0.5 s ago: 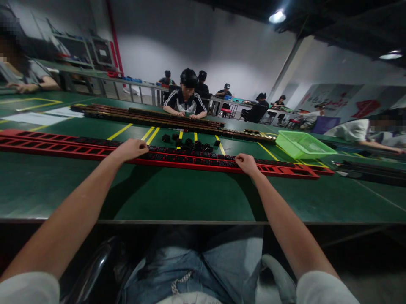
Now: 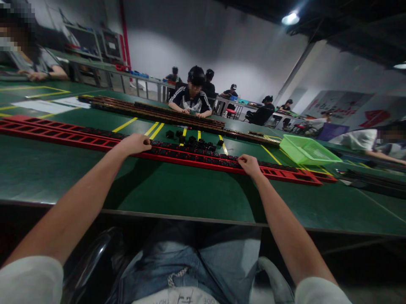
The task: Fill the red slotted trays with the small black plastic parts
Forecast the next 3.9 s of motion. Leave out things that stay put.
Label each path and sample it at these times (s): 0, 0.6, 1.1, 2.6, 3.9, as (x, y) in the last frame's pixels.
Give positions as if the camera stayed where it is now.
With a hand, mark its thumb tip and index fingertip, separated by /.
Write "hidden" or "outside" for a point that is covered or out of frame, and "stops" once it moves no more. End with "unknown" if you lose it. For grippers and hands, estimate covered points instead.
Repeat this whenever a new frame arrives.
long red slotted tray: (157, 155) (157, 155) (157, 155) (192, 163) (198, 166)
left hand: (150, 147)/(148, 147) (146, 145)/(136, 147) unknown
right hand: (239, 160)/(237, 162) (240, 160)/(238, 162) (241, 160)/(240, 161) (212, 165)/(210, 162) (211, 169)/(211, 161)

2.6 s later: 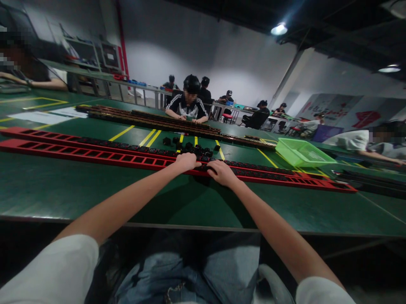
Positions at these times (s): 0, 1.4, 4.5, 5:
left hand: (203, 165)/(194, 162) (174, 156)/(172, 151) (238, 164)/(233, 162) (218, 147)/(215, 150)
right hand: (208, 170)/(206, 168) (208, 175)/(207, 166) (202, 178)/(202, 171) (202, 178)/(203, 167)

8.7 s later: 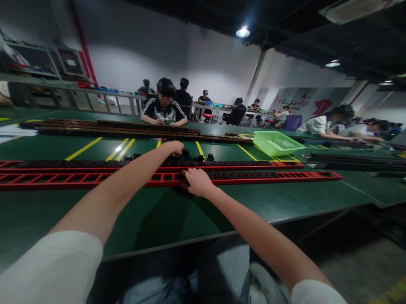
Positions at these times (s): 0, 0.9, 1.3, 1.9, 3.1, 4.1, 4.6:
small black plastic part: hidden hidden (186, 155) (176, 155) (178, 172) stops
left hand: (178, 155)/(181, 155) (175, 157)/(176, 154) (183, 157)/(187, 156) (174, 156)/(175, 155) (174, 176)/(181, 166) (176, 179)/(178, 171) (177, 177)/(179, 172)
right hand: (182, 184)/(183, 173) (182, 184)/(183, 174) (181, 185)/(183, 173) (181, 184)/(182, 172) (184, 172)/(178, 165) (181, 176)/(175, 172) (179, 177)/(178, 172)

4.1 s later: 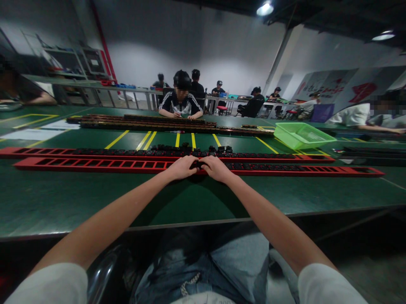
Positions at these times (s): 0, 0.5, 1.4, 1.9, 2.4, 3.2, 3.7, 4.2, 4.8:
small black plastic part: hidden hidden hidden (154, 146) (155, 146) (195, 162) (192, 161) stops
left hand: (198, 169)/(199, 162) (199, 167)/(200, 162) (198, 167)/(198, 163) (158, 149)/(155, 146) (157, 148)/(158, 145) (193, 159)/(197, 161) (196, 163)/(196, 160) (192, 169)/(194, 164) (191, 167)/(192, 162)

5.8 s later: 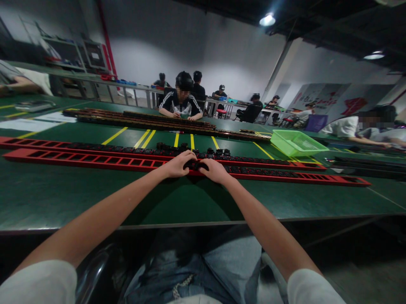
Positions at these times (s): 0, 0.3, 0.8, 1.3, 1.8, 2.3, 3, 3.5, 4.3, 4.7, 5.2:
small black plastic part: hidden hidden hidden hidden hidden hidden hidden hidden (179, 155) (183, 162) (183, 163)
left hand: (187, 168)/(198, 162) (189, 168)/(197, 160) (189, 168)/(197, 161) (189, 166)/(196, 163) (189, 169)/(195, 164) (190, 165)/(191, 161) (164, 148)/(162, 144) unknown

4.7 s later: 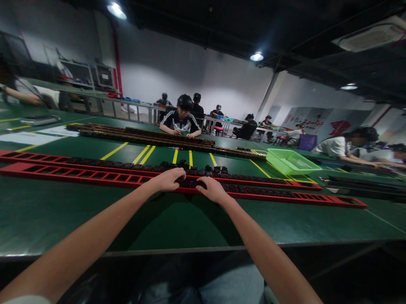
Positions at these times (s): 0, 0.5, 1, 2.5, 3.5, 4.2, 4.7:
left hand: (176, 184)/(183, 181) (176, 185)/(183, 181) (180, 180)/(183, 180) (179, 181)/(181, 181) (180, 178)/(181, 180) (179, 174)/(178, 175) (167, 168)/(167, 167)

